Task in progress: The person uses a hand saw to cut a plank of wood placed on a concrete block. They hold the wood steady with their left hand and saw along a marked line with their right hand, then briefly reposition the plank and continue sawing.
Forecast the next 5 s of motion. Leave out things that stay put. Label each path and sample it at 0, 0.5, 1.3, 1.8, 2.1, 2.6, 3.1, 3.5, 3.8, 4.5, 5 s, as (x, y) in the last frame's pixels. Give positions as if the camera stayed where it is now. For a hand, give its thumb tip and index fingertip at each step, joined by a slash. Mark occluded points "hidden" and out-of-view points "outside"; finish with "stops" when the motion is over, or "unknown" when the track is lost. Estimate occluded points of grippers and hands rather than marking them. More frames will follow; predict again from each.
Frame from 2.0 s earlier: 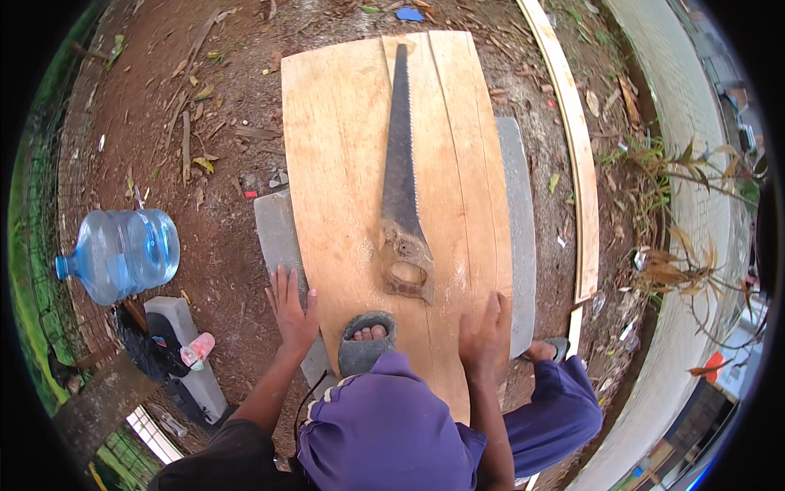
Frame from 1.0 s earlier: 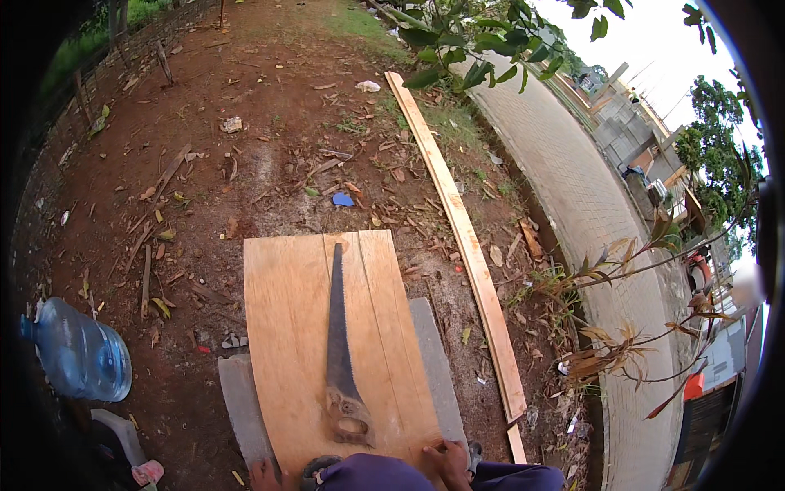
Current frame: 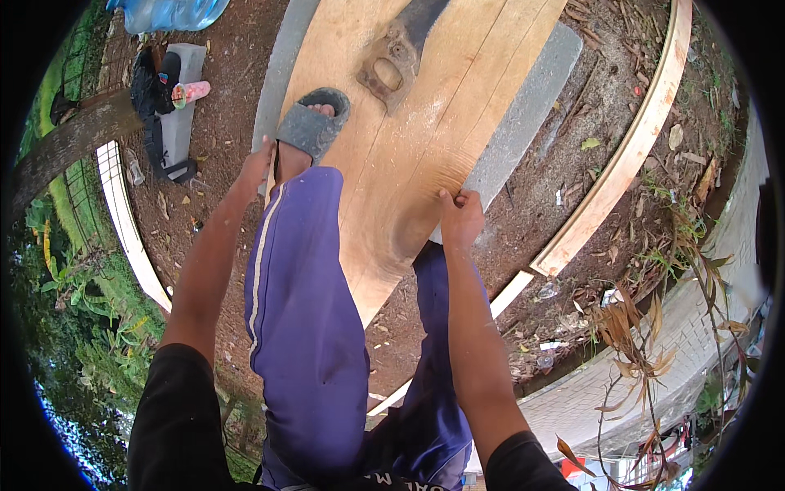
wide wooden plank: (392, 129) (372, 150) (386, 147) (372, 116) (390, 88) (386, 94) (407, 71) (423, 36) outside outside outside
hand saw with wooden handle: (411, 27) (411, 27) (411, 27) hidden hidden hidden hidden hidden outside outside (484, 79)
left hand: (269, 139)/(273, 151) (276, 149)/(271, 143) (266, 155)/(268, 172) (263, 75)/(261, 97) (284, 2)/(277, 22) outside/(306, 1) (338, 41)/(325, 19) (344, 32)/(326, 25) (326, 52)/(325, 32) outside outside
right hand: (444, 192)/(462, 195) (442, 193)/(455, 198) (439, 203)/(444, 218) (495, 124)/(493, 150) (546, 48)/(542, 77) (549, 28)/(556, 42) (531, 75)/(535, 76) (476, 50)/(491, 48) outside (468, 38)/(476, 37) (431, 149)/(462, 147)

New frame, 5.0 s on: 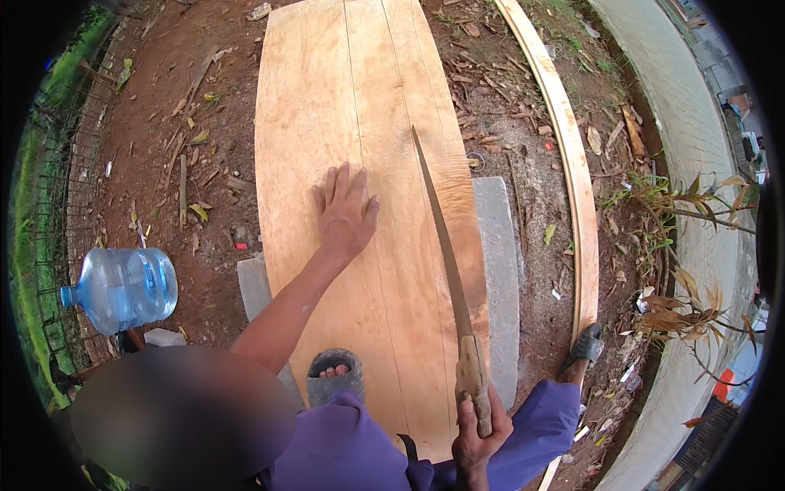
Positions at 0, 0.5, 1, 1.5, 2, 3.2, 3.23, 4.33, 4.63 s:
wide wooden plank: (380, 215) (390, 199) (379, 197) hidden hidden (397, 201) stops
hand saw with wooden handle: (457, 295) (450, 327) (421, 196) (450, 303) (441, 297) (436, 307) (439, 315) (430, 275) (420, 204)
left hand: (375, 201)/(361, 172) (394, 215)/(378, 173) (391, 220)/(378, 176) unknown
right hand: (466, 402)/(484, 377) (460, 419)/(484, 393) (430, 232)/(441, 219) (454, 373)/(481, 339) (457, 367)/(479, 334) (453, 341)/(473, 312) (456, 351)/(476, 322) (448, 326)/(467, 297) (434, 250)/(443, 237)

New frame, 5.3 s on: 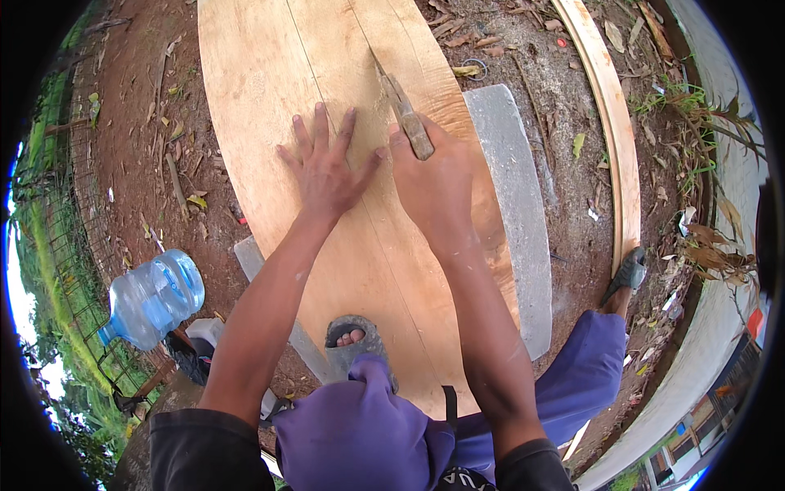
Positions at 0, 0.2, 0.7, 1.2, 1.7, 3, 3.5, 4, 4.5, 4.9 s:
hand saw with wooden handle: (395, 96) (442, 236) (406, 149) (398, 108) (404, 123) (413, 147) (406, 123) (413, 160) (438, 213) (466, 269)
right hand: (403, 156)/(411, 147) (451, 321)/(473, 280) (421, 211)/(433, 190) (396, 159)/(407, 149) (406, 182)/(415, 168) (416, 205)/(436, 178) (415, 183)/(426, 165) (425, 225)/(438, 197) (452, 295)/(470, 261) (477, 360)/(495, 323)

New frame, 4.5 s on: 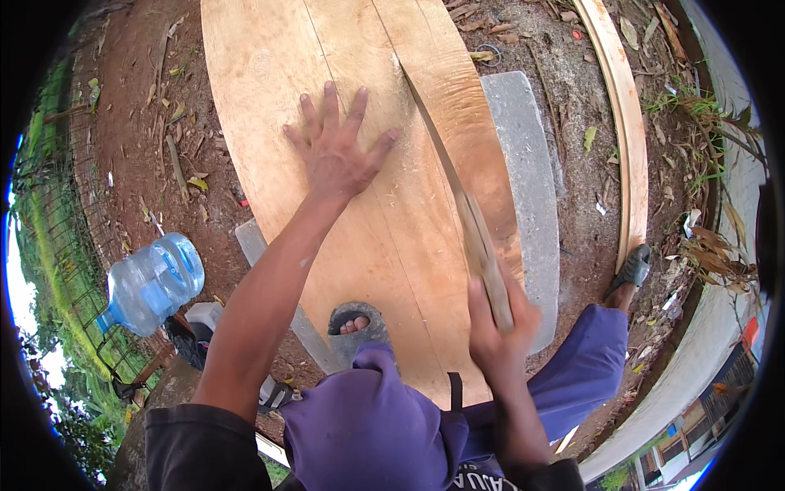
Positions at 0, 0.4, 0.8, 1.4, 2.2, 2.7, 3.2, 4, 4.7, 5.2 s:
hand saw with wooden handle: (461, 196) (485, 256) (446, 156) (453, 203) (471, 237) (479, 278) (485, 279) (455, 166) (448, 147) (447, 139)
right hand: (471, 283)/(490, 249) (491, 352)/(512, 315) (451, 227)/(468, 198) (458, 284)/(480, 246) (475, 329)/(499, 291) (484, 371)/(511, 335) (489, 373)/(515, 335) (459, 240)/(471, 218) (449, 212)/(466, 188) (449, 197)/(461, 179)

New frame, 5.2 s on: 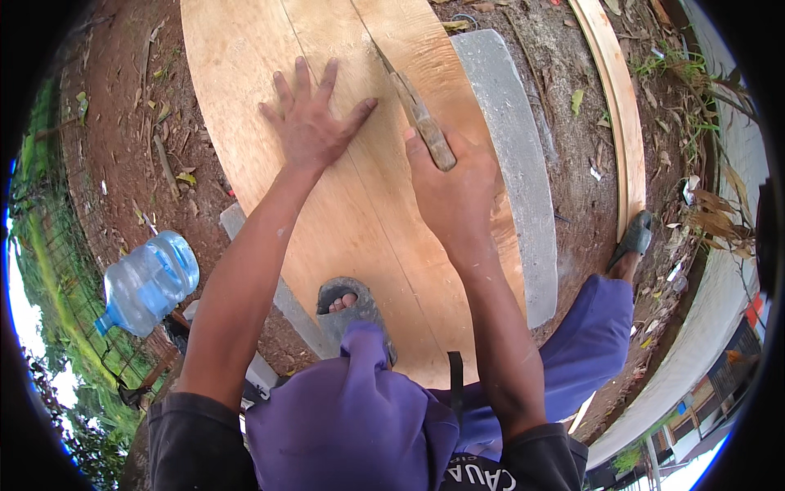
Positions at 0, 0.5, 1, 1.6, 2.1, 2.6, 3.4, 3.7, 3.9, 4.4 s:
hand saw with wooden handle: (408, 98) (417, 117) (432, 185) (428, 152) (452, 204) (469, 250) (426, 132) (468, 252) (422, 128) (425, 136)
right hand: (417, 155)/(429, 138) (423, 183)/(434, 159) (450, 268)/(470, 233) (442, 230)/(457, 200) (467, 298)/(485, 259) (474, 336)/(496, 302) (431, 208)/(449, 179) (476, 337)/(496, 304) (427, 191)/(441, 163) (432, 210)/(450, 181)

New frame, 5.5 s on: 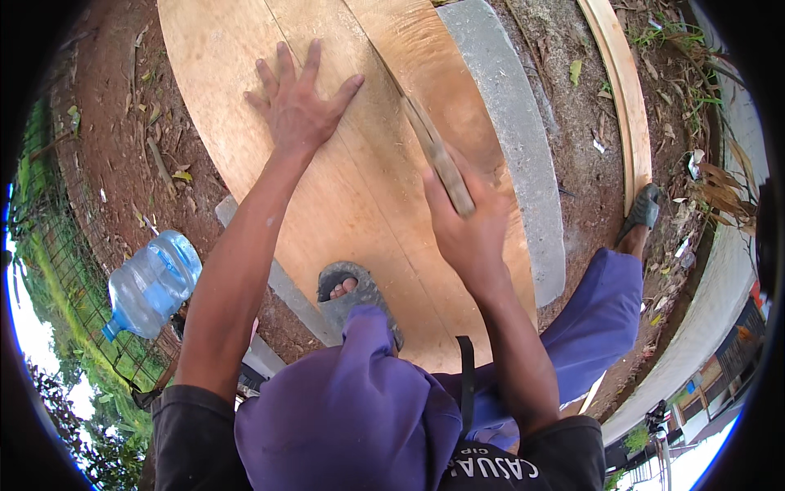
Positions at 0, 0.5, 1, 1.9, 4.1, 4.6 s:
wide wooden plank: (346, 79) (343, 81) (341, 84) (345, 83) (344, 105) (345, 104)
hand saw with wooden handle: (422, 125) (432, 161) (458, 219) (466, 244) (504, 291) (434, 144)
right hand: (435, 203)/(453, 166) (454, 248)/(472, 211) (472, 305)/(490, 268) (484, 338)/(507, 303) (520, 411)/(542, 375) (448, 223)/(466, 189)

